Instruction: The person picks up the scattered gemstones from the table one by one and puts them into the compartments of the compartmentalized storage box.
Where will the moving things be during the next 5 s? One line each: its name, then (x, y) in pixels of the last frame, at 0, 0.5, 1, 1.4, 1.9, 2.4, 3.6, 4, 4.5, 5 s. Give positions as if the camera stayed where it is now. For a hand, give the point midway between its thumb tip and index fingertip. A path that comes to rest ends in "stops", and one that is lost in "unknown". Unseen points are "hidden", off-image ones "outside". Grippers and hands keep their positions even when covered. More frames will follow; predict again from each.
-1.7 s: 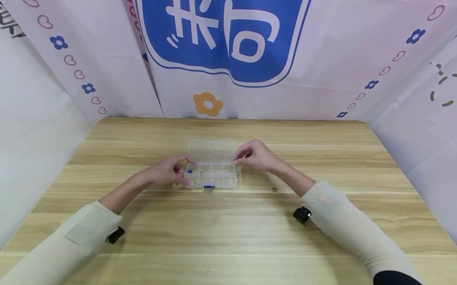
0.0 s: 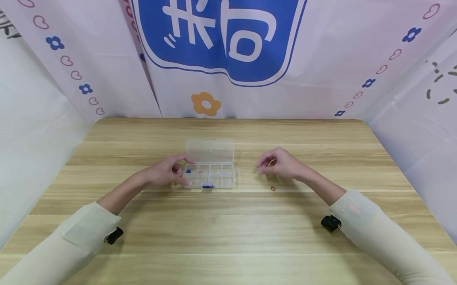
small amber gemstone: (273, 188) (273, 188) (273, 188) (272, 188) (271, 184) (269, 176) (258, 173) (255, 173) (253, 174) (248, 172)
right hand: (252, 170) (259, 177) (265, 186) (267, 188) (266, 185) (264, 177) (253, 174) (250, 172) (248, 173) (244, 172)

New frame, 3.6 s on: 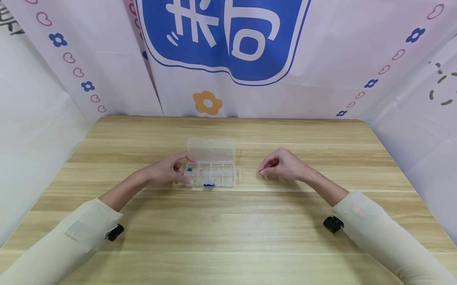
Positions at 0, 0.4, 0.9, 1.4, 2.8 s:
small amber gemstone: (259, 173) (256, 172) (254, 173) (250, 171) hidden

